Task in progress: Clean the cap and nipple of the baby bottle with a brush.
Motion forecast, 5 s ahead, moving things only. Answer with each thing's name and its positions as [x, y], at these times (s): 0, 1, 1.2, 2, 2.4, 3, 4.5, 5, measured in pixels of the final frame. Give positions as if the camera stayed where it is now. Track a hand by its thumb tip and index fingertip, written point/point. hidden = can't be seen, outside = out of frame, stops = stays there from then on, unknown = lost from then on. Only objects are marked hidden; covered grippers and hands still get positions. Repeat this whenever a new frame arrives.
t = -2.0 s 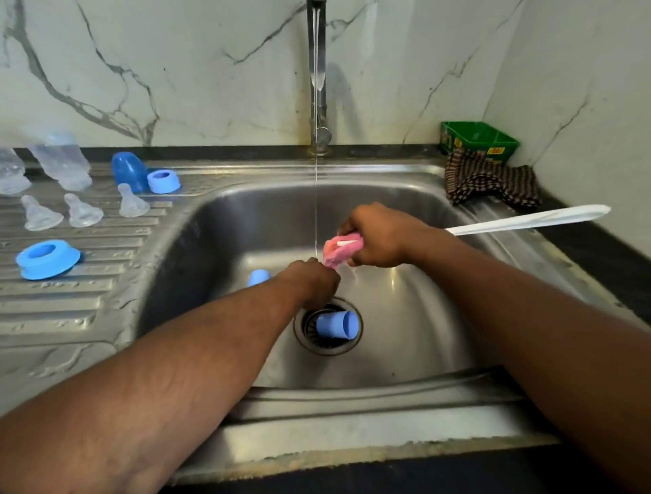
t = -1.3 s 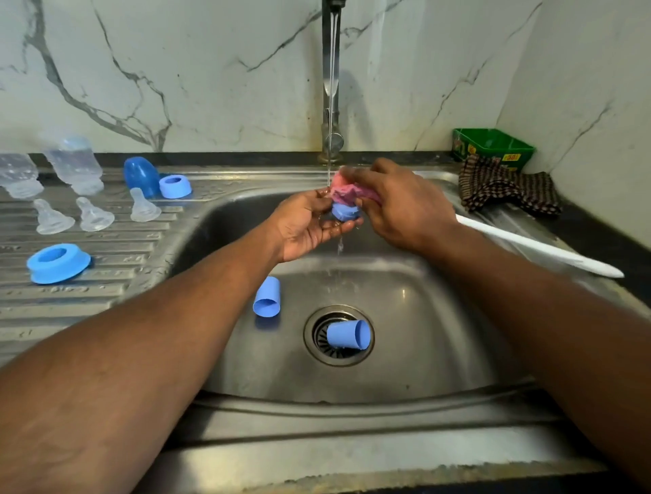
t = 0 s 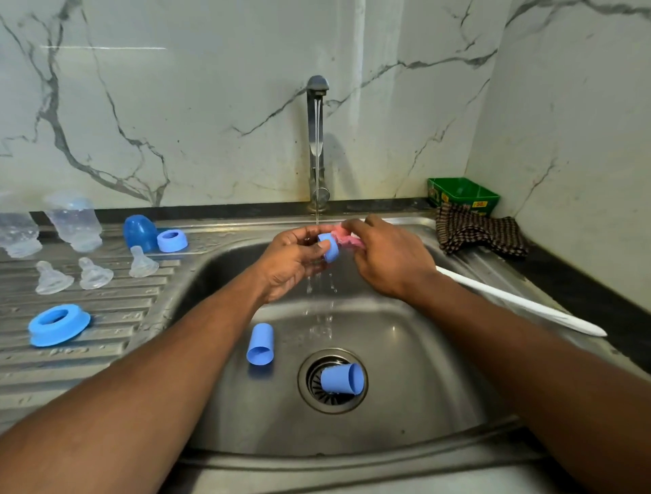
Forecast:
white bottle brush with pink sponge head: [347, 238] [345, 237] [350, 228] [304, 254] [283, 280] [312, 282] [318, 244] [335, 243]
small blue bottle collar ring: [329, 247] [326, 233] [336, 237] [279, 225] [214, 235] [182, 236] stops
light blue bottle cap: [343, 379] [343, 379] [343, 379] [343, 379] [343, 379] [343, 379] [296, 249] [315, 230]
left hand: [326, 248]/[334, 231] [331, 214]/[338, 212] [339, 211]/[351, 216] [298, 230]/[293, 226] [219, 247]/[219, 227] [234, 247]/[238, 223] [315, 266]/[302, 241] [324, 251]/[324, 221]
right hand: [352, 244]/[341, 224] [338, 238]/[323, 220] [347, 231]/[342, 213] [306, 265]/[290, 242] [290, 290]/[274, 266] [313, 287]/[299, 264] [320, 250]/[324, 248] [336, 238]/[347, 233]

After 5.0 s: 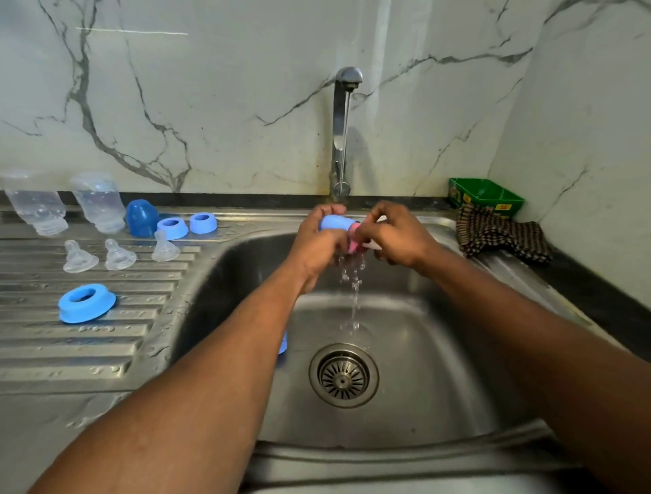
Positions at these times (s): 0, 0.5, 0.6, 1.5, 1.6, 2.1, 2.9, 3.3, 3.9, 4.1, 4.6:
white bottle brush with pink sponge head: [356, 238] [348, 219] [338, 219] [364, 226] [360, 230] [363, 229] [371, 232] [369, 221] [366, 239] [374, 234] [365, 233]
light blue bottle cap: [337, 225] [314, 204] [310, 206] [344, 206] [343, 211] [347, 222] [352, 220] [354, 204] [347, 225] [358, 222] [351, 228]
left hand: [344, 246]/[345, 217] [330, 193]/[319, 208] [310, 194]/[310, 209] [332, 207]/[335, 209] [333, 201]/[339, 208] [345, 203]/[350, 217] [359, 203]/[341, 213] [353, 196]/[351, 189] [341, 195]/[329, 212] [344, 200]/[337, 217] [348, 198]/[348, 214]
right hand: [357, 234]/[368, 230] [346, 219]/[357, 218] [335, 219]/[367, 217] [376, 235]/[370, 245] [373, 239]/[363, 251] [378, 235]/[376, 234] [383, 236]/[383, 236] [378, 231]/[382, 237] [367, 246]/[379, 251] [378, 240]/[385, 245] [379, 235]/[380, 229]

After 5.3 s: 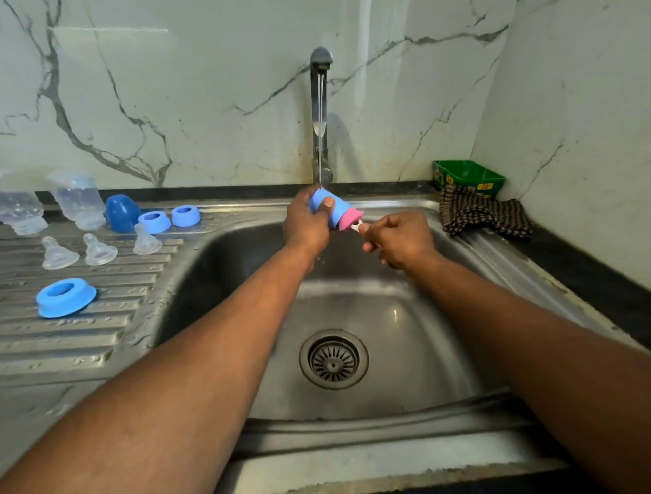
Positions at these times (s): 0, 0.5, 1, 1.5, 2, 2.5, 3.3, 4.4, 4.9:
white bottle brush with pink sponge head: [352, 220] [350, 213] [376, 227] [363, 223] [359, 223] [357, 221] [355, 220] [274, 240] [149, 269]
light blue bottle cap: [330, 206] [329, 201] [307, 217] [323, 220] [322, 211] [319, 208] [321, 239] [220, 222] outside
left hand: [329, 200]/[320, 190] [329, 196]/[321, 184] [317, 223]/[301, 201] [328, 217]/[299, 188] [314, 206]/[341, 219] [314, 184]/[335, 223] [336, 224]/[317, 238] [232, 245]/[211, 199] [6, 277]/outside
right hand: [361, 224]/[366, 237] [360, 210]/[365, 222] [392, 244]/[387, 256] [384, 239]/[384, 250] [372, 238]/[378, 248] [370, 235]/[378, 245] [371, 235]/[380, 244] [310, 255]/[316, 248] [203, 285]/[201, 274]

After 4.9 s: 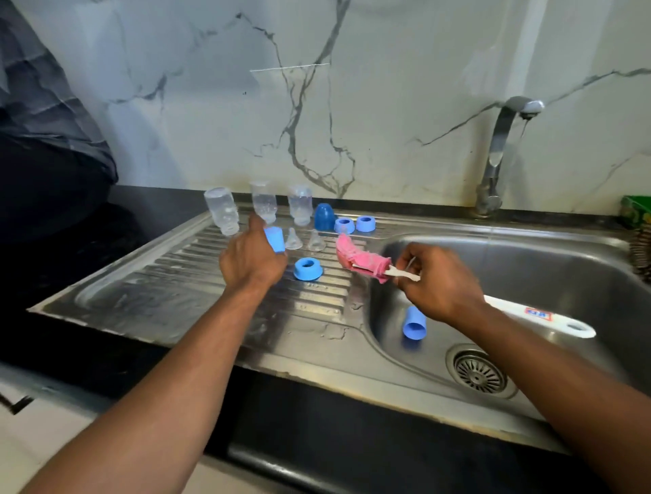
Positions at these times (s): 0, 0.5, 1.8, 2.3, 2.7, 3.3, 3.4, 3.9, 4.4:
white bottle brush with pink sponge head: [366, 262] [447, 279] [506, 253] [510, 257] [498, 234] [504, 230] stops
light blue bottle cap: [274, 240] [278, 254] stops
light blue bottle cap: [415, 323] [415, 323] [473, 241] [485, 244] [470, 226] [477, 219] [484, 208] [487, 215] [484, 217]
left hand: [282, 251]/[261, 225] [422, 278]/[413, 254] [471, 238]/[471, 230] [505, 239]/[485, 235] [487, 219]/[481, 221] [491, 218]/[482, 210] [491, 213]/[479, 199] [474, 212]/[474, 212] [479, 208]/[476, 208]
right hand: [399, 280]/[402, 272] [488, 288]/[480, 272] [528, 265]/[530, 269] [522, 268]/[539, 266] [535, 251]/[539, 263] [534, 249]/[527, 263] [530, 251]/[519, 266] [534, 249]/[520, 268] [535, 249]/[524, 266]

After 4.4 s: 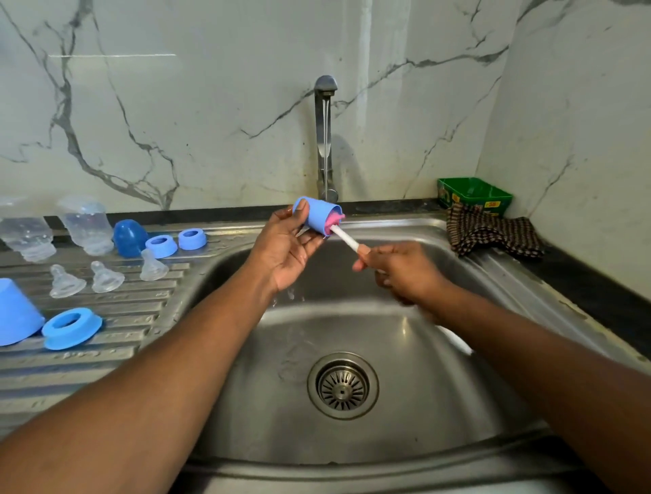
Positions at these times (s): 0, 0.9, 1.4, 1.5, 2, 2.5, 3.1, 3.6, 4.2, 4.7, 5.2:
white bottle brush with pink sponge head: [335, 225] [330, 239] [344, 233] [343, 230] [350, 227] [327, 203] [322, 197] [311, 204] [333, 189] [326, 196] [327, 196]
light blue bottle cap: [317, 215] [316, 236] [323, 223] [323, 217] [300, 240] [307, 228] [307, 222] [290, 218] [307, 211] [304, 220] [308, 220]
left hand: [307, 205]/[307, 205] [315, 222]/[323, 237] [325, 221]/[323, 218] [325, 219]/[321, 211] [302, 235]/[298, 233] [302, 210]/[328, 222] [321, 221]/[299, 210] [307, 217]/[285, 202] [291, 185]/[323, 209] [313, 213]/[308, 215] [311, 211]/[309, 217]
right hand: [364, 244]/[358, 265] [368, 244]/[361, 240] [376, 250]/[365, 263] [374, 252]/[359, 263] [399, 242]/[400, 246] [376, 237]/[379, 242] [379, 228]/[384, 232] [363, 234]/[371, 242] [369, 229]/[374, 246] [368, 229]/[367, 248] [368, 234]/[379, 243]

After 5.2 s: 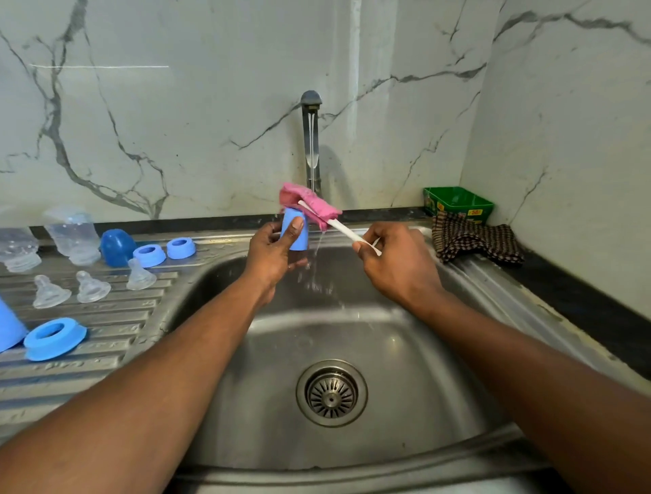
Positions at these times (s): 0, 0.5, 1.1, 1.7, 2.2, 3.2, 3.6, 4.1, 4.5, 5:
white bottle brush with pink sponge head: [313, 206] [311, 220] [314, 244] [314, 254] [330, 249] [359, 270] [350, 289] [346, 298] [344, 295] [349, 286]
light blue bottle cap: [295, 229] [280, 234] [277, 228] [281, 237] [313, 237] [307, 238] [306, 234] [314, 243] [310, 256] [323, 254]
left hand: [298, 220]/[297, 226] [277, 228]/[294, 229] [263, 217]/[270, 226] [272, 226]/[274, 235] [308, 222]/[308, 232] [295, 229]/[307, 237] [305, 212]/[324, 240] [302, 224]/[325, 263] [328, 243]/[318, 256] [340, 280]/[320, 228]
right hand: [354, 242]/[365, 251] [356, 253]/[367, 263] [363, 262]/[376, 270] [351, 273]/[360, 286] [347, 271]/[350, 281] [402, 289]/[404, 288] [396, 303]/[398, 309] [388, 309]/[394, 315] [386, 306]/[392, 313] [388, 295]/[389, 296]

